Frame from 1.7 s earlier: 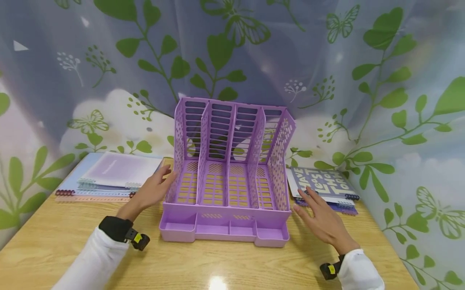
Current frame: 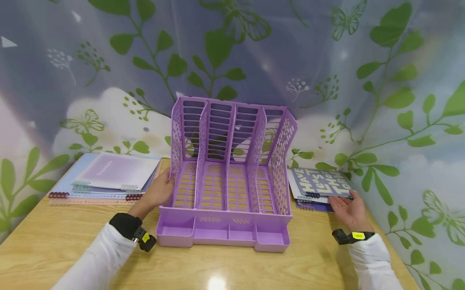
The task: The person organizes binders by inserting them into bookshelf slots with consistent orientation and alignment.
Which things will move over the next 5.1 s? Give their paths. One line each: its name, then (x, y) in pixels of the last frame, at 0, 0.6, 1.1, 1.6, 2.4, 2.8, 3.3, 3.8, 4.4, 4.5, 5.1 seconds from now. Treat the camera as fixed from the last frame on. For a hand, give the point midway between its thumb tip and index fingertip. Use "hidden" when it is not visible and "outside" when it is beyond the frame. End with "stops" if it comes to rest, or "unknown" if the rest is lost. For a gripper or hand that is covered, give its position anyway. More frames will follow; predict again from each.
gray-purple notebook with bold cream lettering: (323, 183) (325, 180) (344, 174) (350, 148) (335, 132) (289, 132) (268, 146) (264, 163) stops
right hand: (340, 191) (328, 185) (345, 176) (349, 162) (329, 153) (288, 154) (265, 165) (259, 177) (297, 171) (309, 175) (335, 201)

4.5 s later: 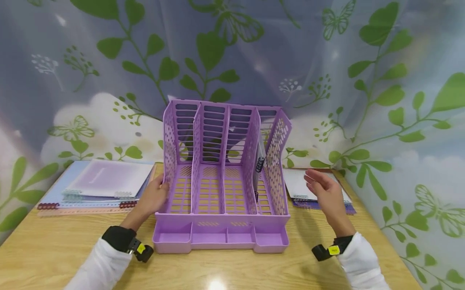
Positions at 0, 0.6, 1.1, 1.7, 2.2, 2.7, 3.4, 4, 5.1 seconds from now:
white notebook with mint rings: (309, 184) (309, 184) (309, 184) (316, 182) (316, 177) (323, 178) (341, 148) (345, 136) (264, 168)
right hand: (305, 174) (331, 199) (331, 200) (327, 193) (321, 181) (326, 178) (334, 168) (333, 165) (263, 176)

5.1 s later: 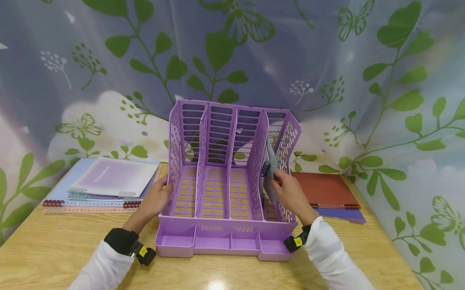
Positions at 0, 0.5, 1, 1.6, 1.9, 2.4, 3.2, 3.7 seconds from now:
right hand: (270, 180) (274, 176) (313, 178) (343, 205) (342, 207) (334, 200) (329, 187) unknown

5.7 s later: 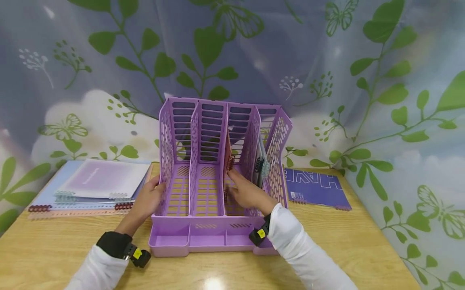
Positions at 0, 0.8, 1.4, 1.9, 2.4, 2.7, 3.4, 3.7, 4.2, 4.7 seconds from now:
blue-violet notebook with outlined HAVE lettering: (317, 188) (317, 188) (317, 188) (316, 178) (317, 174) (334, 160) (346, 117) (300, 111) (230, 145) (227, 164)
right hand: (228, 174) (279, 177) (330, 209) (322, 191) (315, 175) (329, 168) (327, 146) (287, 141) (231, 163) (229, 163)

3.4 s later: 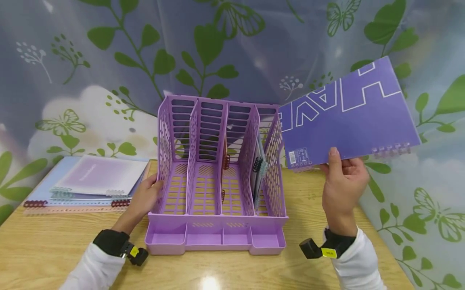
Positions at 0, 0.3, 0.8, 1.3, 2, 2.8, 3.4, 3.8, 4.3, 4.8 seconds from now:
blue-violet notebook with outlined HAVE lettering: (347, 117) (301, 110) (229, 144) (226, 164) (230, 163) (226, 167) stops
left hand: (166, 174) (166, 173) (166, 174) (166, 172) (166, 173) (165, 174) (166, 173) (166, 173) (147, 174) (84, 190)
right hand: (326, 147) (286, 140) (229, 162) (228, 162) (229, 176) (225, 172) (275, 169) (275, 173) (274, 177) (273, 178)

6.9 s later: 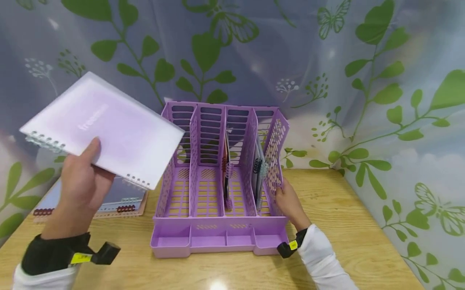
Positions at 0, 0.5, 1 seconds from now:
lavender and white gradient notebook: (104, 129) (185, 123) (223, 139)
left hand: (104, 133) (190, 144) (224, 155)

